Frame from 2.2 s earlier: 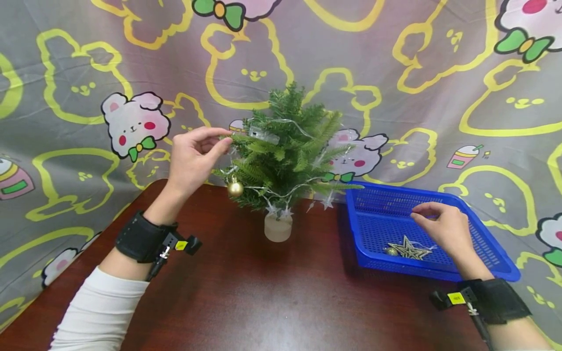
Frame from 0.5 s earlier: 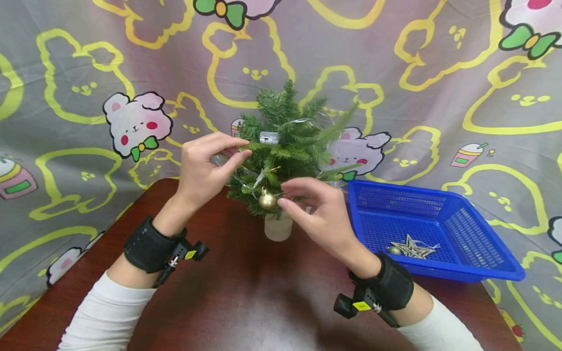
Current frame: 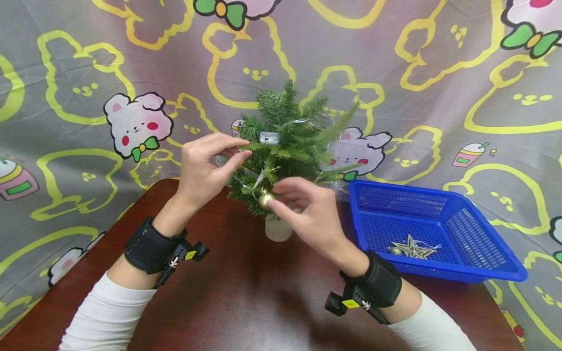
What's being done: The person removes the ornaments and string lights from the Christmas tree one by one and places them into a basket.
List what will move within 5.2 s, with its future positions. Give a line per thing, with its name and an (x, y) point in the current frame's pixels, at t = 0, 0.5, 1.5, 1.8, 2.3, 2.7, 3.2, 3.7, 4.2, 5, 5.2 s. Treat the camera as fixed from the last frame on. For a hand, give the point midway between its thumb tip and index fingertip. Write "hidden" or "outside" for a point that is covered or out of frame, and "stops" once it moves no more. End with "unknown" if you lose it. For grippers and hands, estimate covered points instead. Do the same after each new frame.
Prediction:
gold ball ornament: (265, 201) (267, 198) (268, 198) (270, 198) (270, 197) (271, 193) (268, 187) (269, 190) (278, 195) (303, 202) (313, 202)
right hand: (270, 195) (264, 194) (267, 189) (268, 187) (265, 182) (267, 176) (265, 171) (266, 175) (275, 178) (302, 186) (312, 187)

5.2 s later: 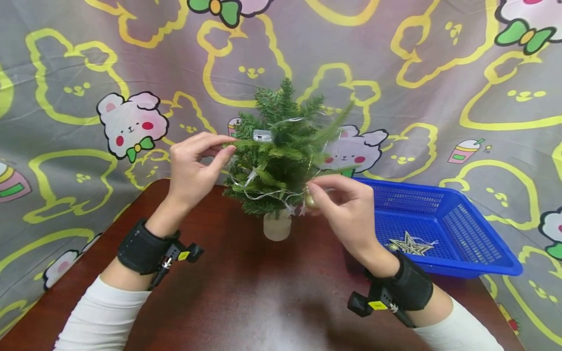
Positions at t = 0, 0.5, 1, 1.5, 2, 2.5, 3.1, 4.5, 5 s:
gold ball ornament: (310, 201) (343, 204) (381, 209) (399, 217) (403, 230) (406, 238) (408, 242) (407, 249) (409, 248)
left hand: (234, 143) (225, 137) stops
right hand: (310, 186) (341, 193) (379, 200) (396, 208) (398, 224) (400, 235) (401, 242) (399, 246) (387, 231)

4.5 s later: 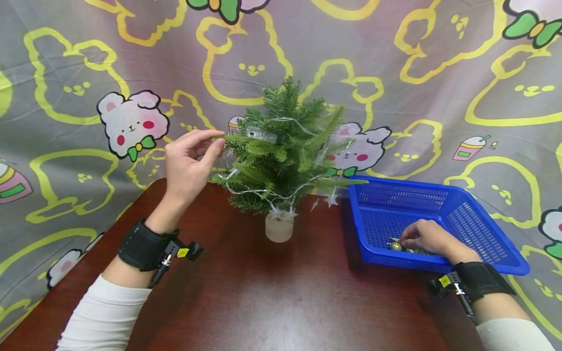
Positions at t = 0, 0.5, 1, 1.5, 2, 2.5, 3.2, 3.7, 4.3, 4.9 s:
left hand: (223, 136) (223, 136) (223, 136) (225, 137) (225, 138) (226, 139) (227, 142) (230, 144) (241, 150) (243, 149)
right hand: (402, 245) (390, 230) (360, 216) (327, 200) (316, 194) (317, 189) (322, 179) (319, 195) (320, 194) (307, 205)

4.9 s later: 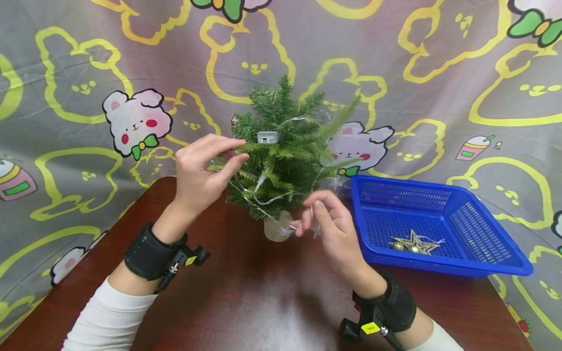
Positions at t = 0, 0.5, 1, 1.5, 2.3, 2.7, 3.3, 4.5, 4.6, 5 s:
left hand: (245, 147) (219, 115) (228, 127) (218, 150) (216, 173) (223, 191) (242, 206) (249, 193) (240, 175) (218, 114)
right hand: (309, 204) (272, 229) (276, 221) (281, 219) (296, 215) (314, 214) (332, 219) (341, 215) (338, 214) (308, 214)

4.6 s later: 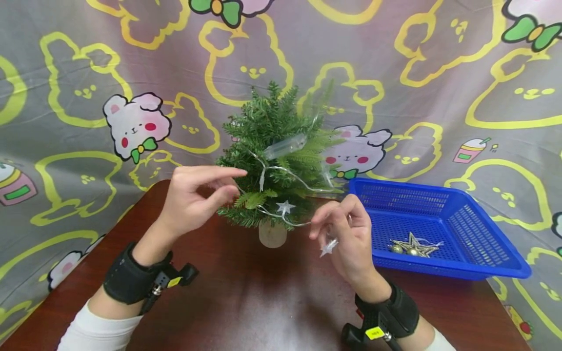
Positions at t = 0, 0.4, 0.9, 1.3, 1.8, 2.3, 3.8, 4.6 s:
left hand: (238, 178) (217, 118) (233, 125) (233, 136) (229, 141) (226, 148) (232, 158) (236, 163)
right hand: (335, 216) (306, 216) (281, 219) (284, 222) (303, 223) (318, 212) (315, 222) (328, 208)

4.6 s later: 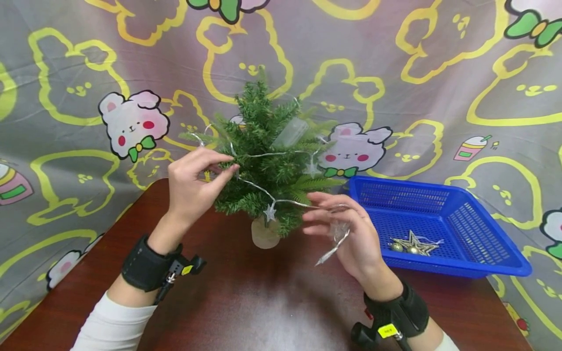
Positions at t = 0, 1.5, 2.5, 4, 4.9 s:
star string lights: (277, 200) (278, 200) (271, 201) (261, 197) (262, 191)
left hand: (235, 162) (241, 165) (243, 166) (167, 120) (193, 133)
right hand: (328, 208) (331, 220) (297, 218) (291, 223) (292, 208)

